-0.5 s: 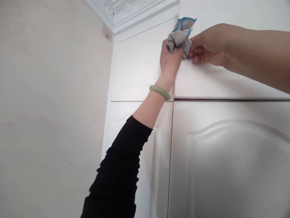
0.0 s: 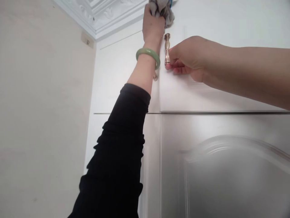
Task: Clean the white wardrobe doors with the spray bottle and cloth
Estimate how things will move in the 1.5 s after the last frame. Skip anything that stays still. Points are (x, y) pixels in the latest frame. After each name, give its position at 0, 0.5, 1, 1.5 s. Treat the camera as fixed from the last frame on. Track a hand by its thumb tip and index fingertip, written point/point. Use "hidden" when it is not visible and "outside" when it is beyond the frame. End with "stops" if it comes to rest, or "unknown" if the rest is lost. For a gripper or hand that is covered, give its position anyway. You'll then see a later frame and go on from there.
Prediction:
grey cloth with blue trim: (162, 11) (163, 7) (166, 26) (162, 66)
small white wardrobe door with gold handle: (229, 51) (221, 55) (208, 71) (203, 78)
left hand: (153, 23)/(159, 6) (151, 13)/(159, 1) (157, 32)/(161, 21) (164, 78)/(161, 76)
right hand: (168, 61)/(167, 54) (166, 57)/(165, 55) (169, 60)/(168, 57) (171, 62)/(170, 62)

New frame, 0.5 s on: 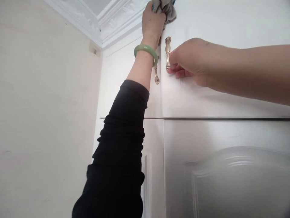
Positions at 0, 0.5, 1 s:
grey cloth with blue trim: (165, 10) (168, 28) (165, 69)
small white wardrobe door with gold handle: (231, 54) (216, 73) (210, 81)
left hand: (153, 17)/(161, 5) (159, 35)/(163, 23) (167, 82)/(164, 80)
right hand: (168, 60)/(167, 58) (172, 63)/(170, 60) (174, 65)/(172, 65)

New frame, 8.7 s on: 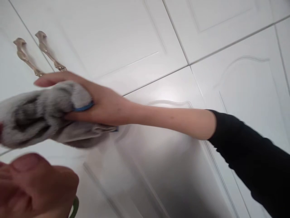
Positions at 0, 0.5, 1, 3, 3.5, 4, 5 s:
grey cloth with blue trim: (48, 115) (191, 64) (253, 138) hidden (88, 98) (34, 158) outside
right hand: (57, 120)/(39, 93) (196, 72)/(189, 59) (249, 127)/(229, 131) unknown

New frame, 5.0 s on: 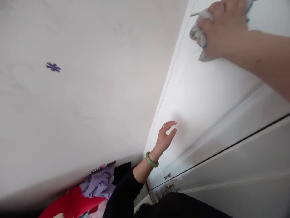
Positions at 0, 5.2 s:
grey cloth with blue trim: (201, 31) outside
right hand: (188, 51)/(188, 34) outside

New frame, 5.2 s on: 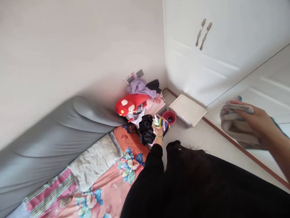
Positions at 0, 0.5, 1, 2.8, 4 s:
grey cloth with blue trim: (240, 124) (276, 102) (253, 169) hidden hidden
right hand: (232, 109)/(230, 103) outside (279, 137)/(269, 131) unknown

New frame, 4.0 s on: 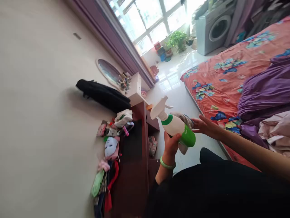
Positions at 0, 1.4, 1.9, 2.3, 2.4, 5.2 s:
grey cloth with blue trim: (185, 126) hidden hidden (162, 39) (161, 39) hidden
white and green spray bottle: (174, 125) (158, 49) (151, 49) (153, 40) (153, 39) hidden
left hand: (181, 134)/(179, 127) (159, 49)/(158, 50) (153, 46)/(152, 50) (153, 38)/(153, 41) (154, 38)/(153, 40) (139, 39)/(137, 42)

